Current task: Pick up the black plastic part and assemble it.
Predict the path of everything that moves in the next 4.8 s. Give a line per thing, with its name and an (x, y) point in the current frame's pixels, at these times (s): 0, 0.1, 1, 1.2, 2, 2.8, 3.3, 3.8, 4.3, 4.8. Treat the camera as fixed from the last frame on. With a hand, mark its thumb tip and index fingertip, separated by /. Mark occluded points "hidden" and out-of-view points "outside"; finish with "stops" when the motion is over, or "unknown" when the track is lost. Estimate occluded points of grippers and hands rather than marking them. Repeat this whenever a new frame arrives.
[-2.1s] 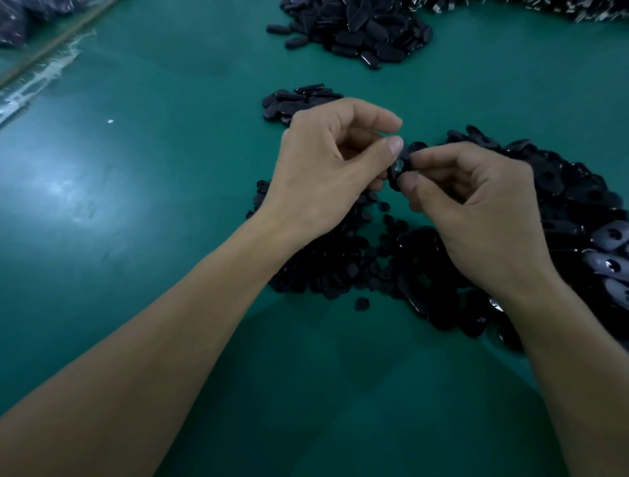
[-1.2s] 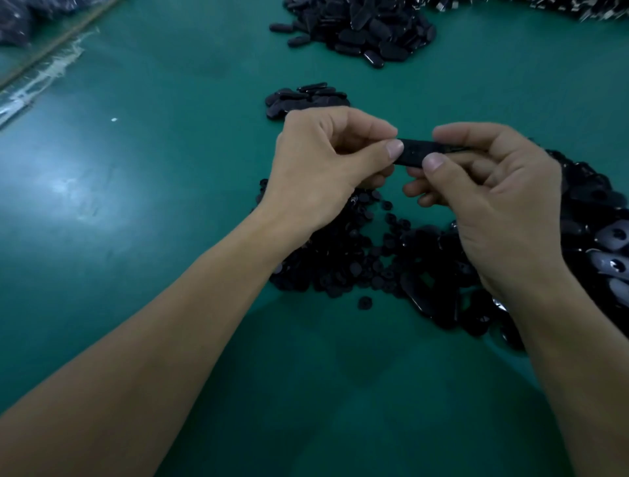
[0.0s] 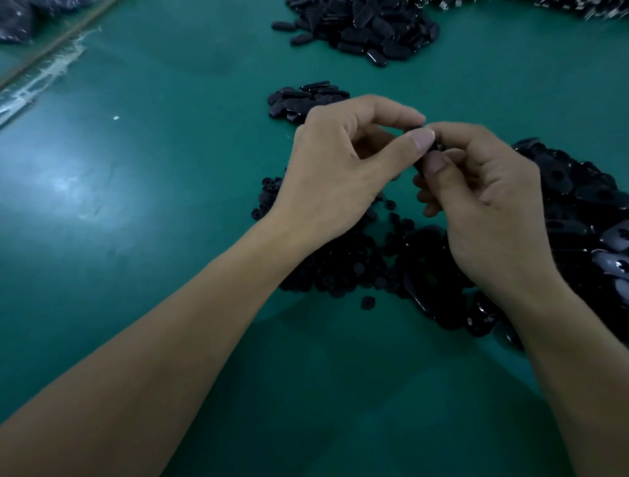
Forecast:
black oval plastic part: (429, 148) (422, 146) (396, 139) (397, 141) (409, 163) (414, 165) (402, 159) (410, 155) (410, 163) (405, 165)
small black plastic disc: (390, 205) (390, 205) (399, 196) (401, 194) hidden hidden hidden hidden hidden hidden
left hand: (423, 138)/(422, 131) (414, 141)/(415, 132) (382, 134)/(387, 123) (382, 141)/(386, 132) (399, 171)/(408, 163) (403, 178)/(410, 168) (394, 170)/(397, 162) (403, 169)/(409, 146) (403, 180)/(409, 159) (396, 176)/(403, 163)
right hand: (428, 152)/(416, 134) (428, 149)/(420, 125) (393, 205)/(390, 204) (407, 186)/(400, 194) (427, 157)/(421, 141) (419, 164)/(455, 167) (420, 164)/(428, 156) (417, 163)/(425, 145) (418, 170)/(426, 162) (423, 162)/(420, 150)

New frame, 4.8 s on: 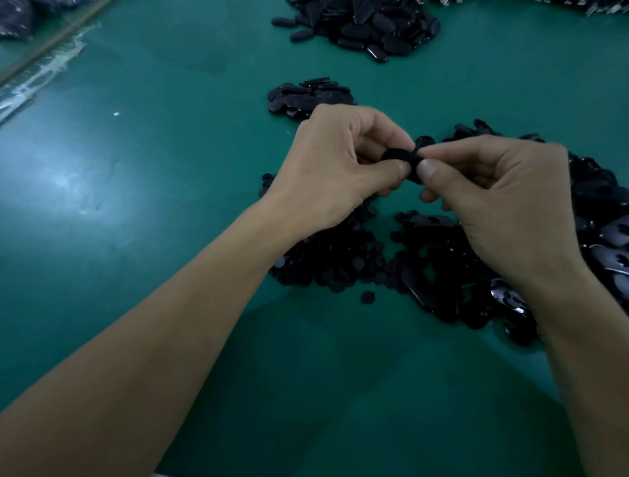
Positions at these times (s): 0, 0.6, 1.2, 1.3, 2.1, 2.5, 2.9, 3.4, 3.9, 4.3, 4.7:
black oval plastic part: (405, 160) (331, 110) (325, 105) hidden hidden hidden hidden hidden hidden hidden hidden
black oval plastic part: hidden hidden (481, 178) (481, 178) (478, 178) (483, 163) (421, 170) (419, 146) (401, 127) (391, 118) (385, 127)
left hand: (397, 172)/(404, 158) (322, 104)/(332, 93) (336, 98)/(336, 92) (349, 107)/(355, 112) (366, 144)/(368, 156) (381, 132)/(375, 138) (411, 153)/(415, 144) (398, 143)/(402, 133) (384, 127)/(389, 126) (372, 123)/(377, 116) (370, 130)/(382, 115)
right hand: (423, 157)/(420, 145) (479, 184)/(473, 169) (464, 187)/(479, 172) (467, 192)/(482, 174) (480, 174)/(473, 172) (469, 163)/(468, 133) (412, 163)/(454, 123) (428, 149)/(426, 119) (378, 211)/(382, 201) (400, 212)/(407, 207) (396, 203)/(403, 186)

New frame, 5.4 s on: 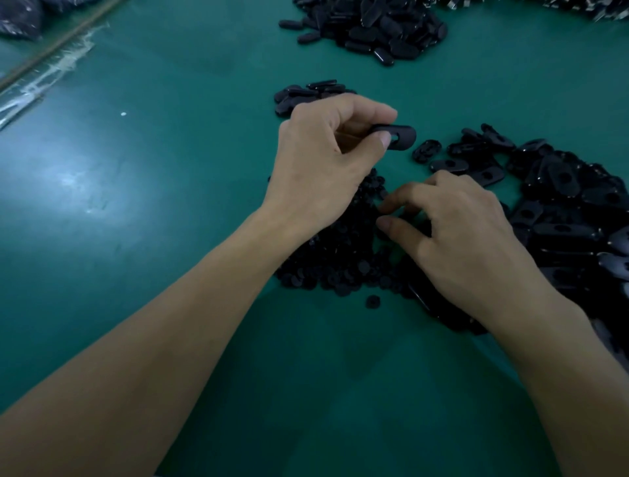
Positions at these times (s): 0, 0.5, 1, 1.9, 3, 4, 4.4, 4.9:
black oval plastic part: (392, 137) (391, 139) (388, 140) (405, 159) (406, 164) stops
small black plastic disc: hidden hidden (402, 190) (414, 158) hidden hidden hidden hidden
left hand: (380, 139)/(392, 122) (379, 139)/(390, 123) (375, 141)/(390, 120) (390, 159)/(403, 144) (400, 173)/(413, 158) (404, 169)/(406, 146) (405, 178)/(413, 157) (407, 169)/(411, 152)
right hand: (378, 213)/(379, 201) (379, 212)/(369, 201) (410, 180)/(403, 192) (423, 156)/(421, 143) (418, 166)/(430, 164) (414, 166)/(421, 156) (417, 173)/(428, 172) (419, 169)/(425, 159)

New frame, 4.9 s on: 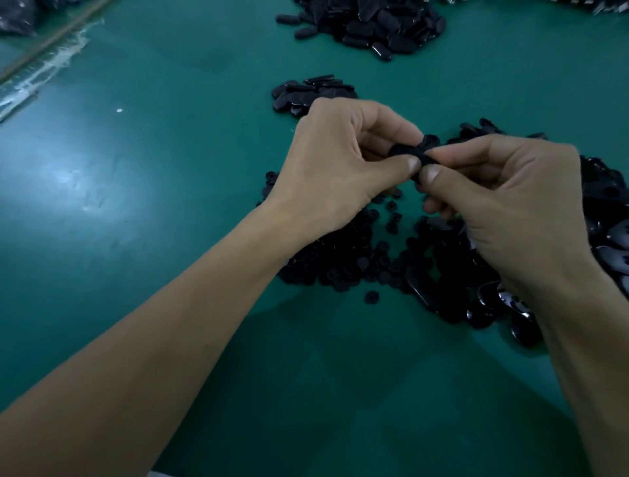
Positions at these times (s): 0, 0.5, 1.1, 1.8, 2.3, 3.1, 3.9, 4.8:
black oval plastic part: (413, 157) (346, 103) (326, 107) hidden hidden hidden hidden hidden
black oval plastic part: hidden hidden (491, 188) (488, 165) (442, 154) (428, 147) (398, 137) (390, 135)
left hand: (409, 164)/(413, 147) (344, 105)/(348, 86) (329, 104)/(329, 110) (388, 131)/(389, 141) (420, 146)/(421, 153) (406, 135)/(407, 142) (383, 139)/(386, 126) (378, 134)/(382, 123)
right hand: (421, 164)/(428, 154) (471, 177)/(485, 143) (469, 180)/(485, 179) (476, 153)/(485, 157) (438, 147)/(442, 142) (437, 135)/(455, 118) (371, 218)/(370, 207) (376, 208)/(374, 188)

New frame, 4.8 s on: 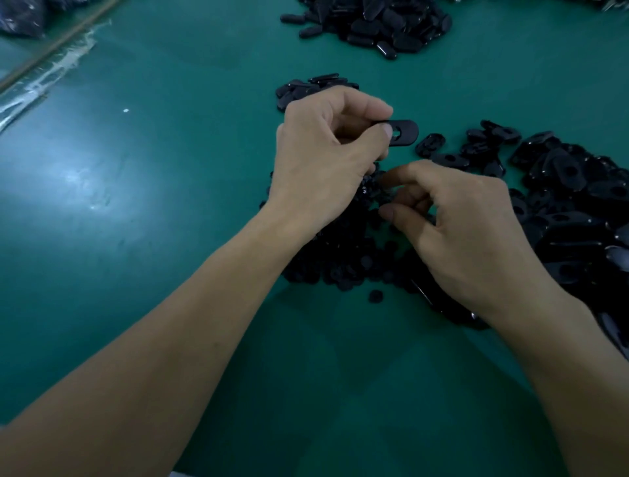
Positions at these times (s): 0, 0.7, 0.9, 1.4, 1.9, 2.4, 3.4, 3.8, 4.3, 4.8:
black oval plastic part: (395, 133) (413, 141) (417, 148) (418, 156) (416, 160) (412, 161) (414, 154) (412, 158) (413, 159) (414, 164)
small black plastic disc: hidden (415, 165) (428, 153) hidden hidden hidden hidden hidden hidden hidden
left hand: (383, 132)/(387, 121) (398, 144)/(409, 130) (403, 148)/(411, 136) (406, 162)/(420, 149) (407, 167)/(420, 155) (407, 173)/(418, 158) (413, 165)/(417, 137) (411, 168)/(416, 147) (410, 169)/(416, 148) (414, 172)/(421, 151)
right hand: (381, 206)/(379, 187) (426, 168)/(411, 164) (435, 154)/(432, 139) (426, 158)/(428, 140) (426, 158)/(432, 151) (428, 163)/(421, 143) (423, 162)/(433, 144) (419, 167)/(428, 152) (415, 170)/(428, 155) (421, 167)/(427, 160)

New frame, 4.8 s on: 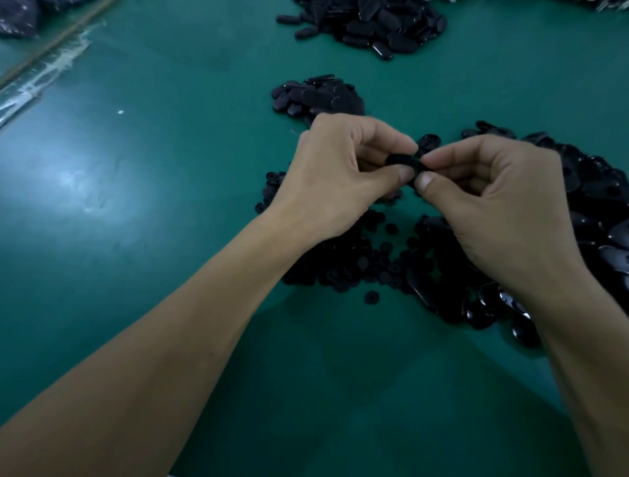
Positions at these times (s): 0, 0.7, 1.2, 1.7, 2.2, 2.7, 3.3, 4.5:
black oval plastic part: (408, 165) (376, 124) (318, 105) (322, 109) hidden hidden hidden hidden
black oval plastic part: hidden hidden hidden hidden hidden (432, 162) (422, 146) (416, 144)
left hand: (408, 173)/(414, 152) (371, 128)/(375, 101) (313, 105)/(312, 83) (330, 102)/(328, 96) (372, 128)/(377, 139) (408, 144)/(400, 139) (399, 152)/(408, 134) (404, 139)/(398, 134)
right hand: (415, 169)/(420, 161) (455, 160)/(452, 137) (471, 178)/(474, 167) (469, 174)/(481, 150) (481, 185)/(486, 153) (430, 164)/(432, 121) (435, 147)/(448, 125) (421, 156)/(428, 128)

